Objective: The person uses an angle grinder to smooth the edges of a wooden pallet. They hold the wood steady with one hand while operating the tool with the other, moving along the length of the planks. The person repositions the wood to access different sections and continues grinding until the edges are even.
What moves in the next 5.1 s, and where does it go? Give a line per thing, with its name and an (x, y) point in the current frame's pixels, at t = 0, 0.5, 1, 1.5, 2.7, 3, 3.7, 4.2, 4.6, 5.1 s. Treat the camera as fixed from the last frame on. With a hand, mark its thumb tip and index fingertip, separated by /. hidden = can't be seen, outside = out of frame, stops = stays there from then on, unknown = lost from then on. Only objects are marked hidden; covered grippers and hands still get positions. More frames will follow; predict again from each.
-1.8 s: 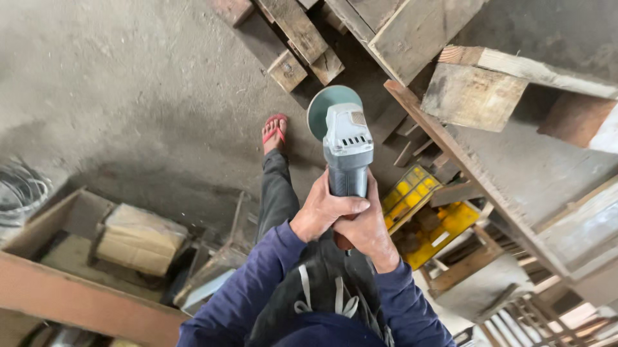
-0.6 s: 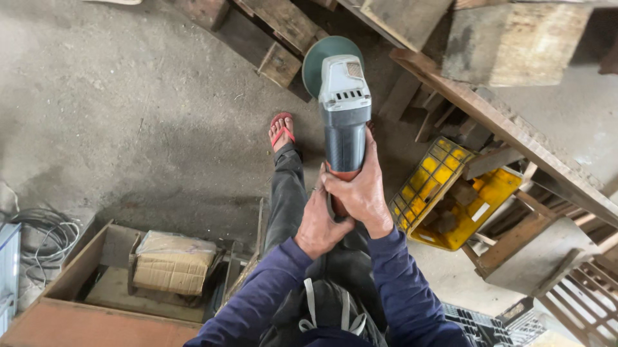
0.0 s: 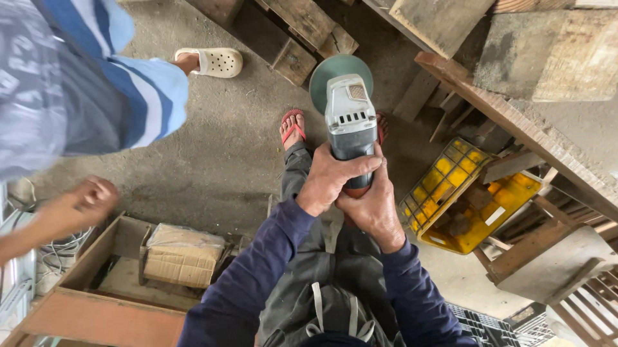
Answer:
angle grinder with green disc: (352, 141) (358, 136) (479, 219) outside outside outside outside outside outside outside
left hand: (374, 163)/(371, 146) (377, 158)/(372, 145) (505, 301)/(469, 215) outside outside outside outside outside outside outside
right hand: (336, 191)/(374, 140) (342, 184)/(376, 138) (436, 279)/(472, 215) outside outside outside outside outside (617, 269)/outside outside

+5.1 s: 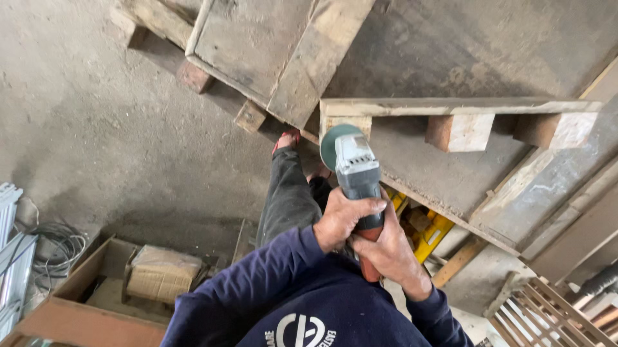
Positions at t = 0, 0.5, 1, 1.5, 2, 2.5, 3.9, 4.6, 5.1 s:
angle grinder with green disc: (359, 189) (359, 180) (356, 187) (368, 190) (365, 184) (361, 196) (385, 175) (383, 179) (368, 199)
left hand: (382, 201)/(382, 190) (378, 198)/(380, 190) (375, 205)/(377, 193) (386, 205)/(387, 192) (381, 195)/(386, 182) (378, 209)/(383, 197) (403, 196)/(405, 187) (401, 197)/(402, 188) (387, 207)/(389, 194)
right hand: (353, 236)/(373, 186) (350, 231)/(371, 185) (352, 239)/(372, 183) (364, 240)/(380, 186) (361, 232)/(378, 177) (360, 244)/(377, 188) (377, 227)/(396, 183) (373, 229)/(394, 188) (362, 241)/(384, 186)

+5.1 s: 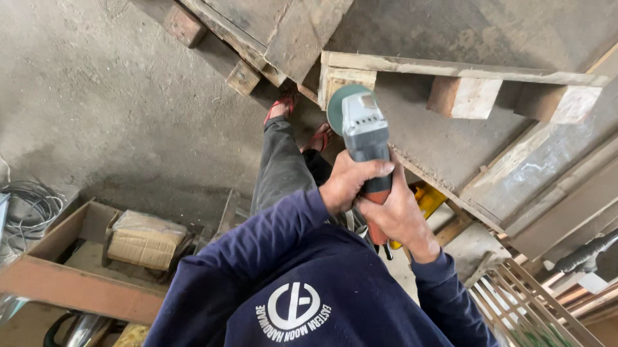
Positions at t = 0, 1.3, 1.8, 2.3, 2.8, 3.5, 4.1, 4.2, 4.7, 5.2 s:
angle grinder with green disc: (368, 154) (370, 145) (360, 162) (390, 163) (371, 149) (392, 134) (422, 121) (439, 122) (517, 129) (491, 157)
left hand: (388, 163)/(390, 151) (388, 160)/(391, 150) (376, 178)/(379, 163) (407, 179)/(408, 163) (384, 165)/(390, 150) (408, 151)/(414, 139) (439, 140)/(441, 130) (455, 141)/(454, 131) (528, 148)/(523, 144) (505, 175)/(500, 166)
right hand: (359, 197)/(386, 142) (360, 194)/(385, 143) (353, 207)/(381, 153) (375, 202)/(410, 154) (358, 195)/(396, 142) (374, 180)/(412, 126) (400, 166)/(446, 114) (414, 166)/(460, 119) (479, 166)/(526, 133) (461, 193)/(501, 160)

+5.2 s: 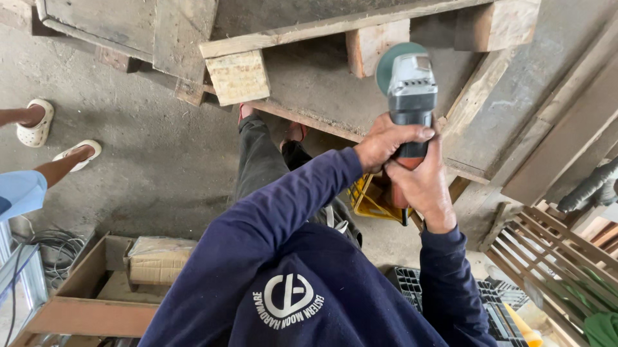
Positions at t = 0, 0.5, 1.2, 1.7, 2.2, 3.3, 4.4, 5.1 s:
angle grinder with green disc: (411, 116) (403, 127) (380, 135) (301, 149) (292, 126) (488, 127) (547, 112) (535, 102)
left hand: (427, 133)/(428, 124) (420, 145)/(420, 130) (398, 152)/(400, 140) (321, 161)/(320, 144) (312, 142)/(313, 129) (509, 147)/(500, 132) (570, 131)/(559, 126) (384, 83)/outside
right hand: (386, 163)/(426, 116) (385, 173)/(419, 122) (367, 183)/(396, 130) (305, 199)/(324, 136) (298, 186)/(315, 120) (470, 173)/(501, 122) (526, 154)/(553, 113) (496, 142)/(537, 103)

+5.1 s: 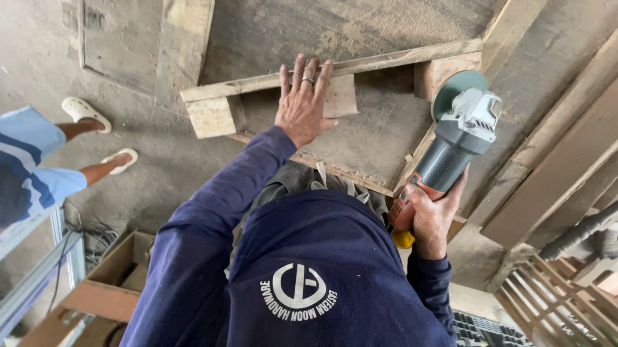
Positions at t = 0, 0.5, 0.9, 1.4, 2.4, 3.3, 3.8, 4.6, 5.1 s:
angle grinder with green disc: (450, 152) (433, 171) (443, 181) (472, 169) (430, 101) (444, 143) (441, 158) (350, 146) (380, 227)
wooden pallet plank with three blocks: (328, 77) (334, 75) (335, 71) (337, 50) outside (334, 17) (344, 50) (344, 50) (336, 68)
left hand: (337, 124)/(325, 59) (353, 110)/(344, 52) (374, 57)/(372, 47) unknown
right hand: (411, 186)/(460, 152) (388, 189)/(438, 174) (396, 194)/(440, 182) (427, 189)/(471, 171) (390, 140)/(433, 107) (403, 176)/(451, 143) (401, 193)/(447, 158) (317, 169)/(341, 153) (344, 237)/(350, 222)

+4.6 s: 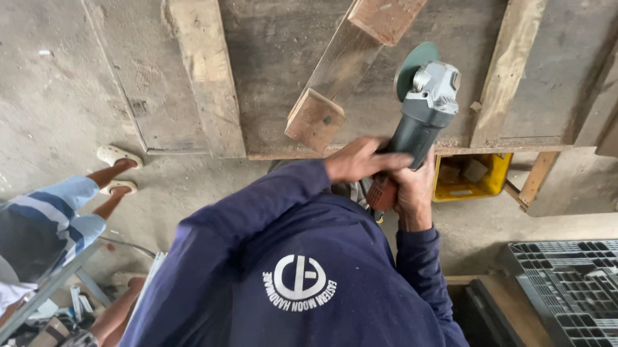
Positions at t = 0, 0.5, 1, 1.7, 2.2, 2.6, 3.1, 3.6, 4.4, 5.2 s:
angle grinder with green disc: (417, 128) (481, 199) (480, 273) (422, 225) (415, 216) (420, 218) (435, 220) (433, 215) (431, 212) (415, 217)
wooden pallet plank with three blocks: (362, 43) (372, 54) (488, 134) (478, 70) (481, 67) (482, 71) (487, 69) (485, 76) (492, 73) (486, 68)
left hand: (402, 170)/(402, 147) (322, 156)/(353, 111) (484, 191)/(494, 157) (493, 154)/(485, 141) (494, 150)/(473, 138) (493, 157)/(476, 141) (494, 154)/(472, 143) (495, 158)/(477, 145) (498, 158)/(481, 144) (494, 152)/(475, 142)
right hand: (390, 164)/(409, 138) (444, 223)/(442, 203) (454, 278)/(459, 260) (412, 233)/(411, 216) (411, 221)/(410, 206) (415, 223)/(416, 208) (429, 226)/(427, 210) (429, 219)/(425, 207) (425, 216)/(421, 206) (413, 222)/(411, 207)

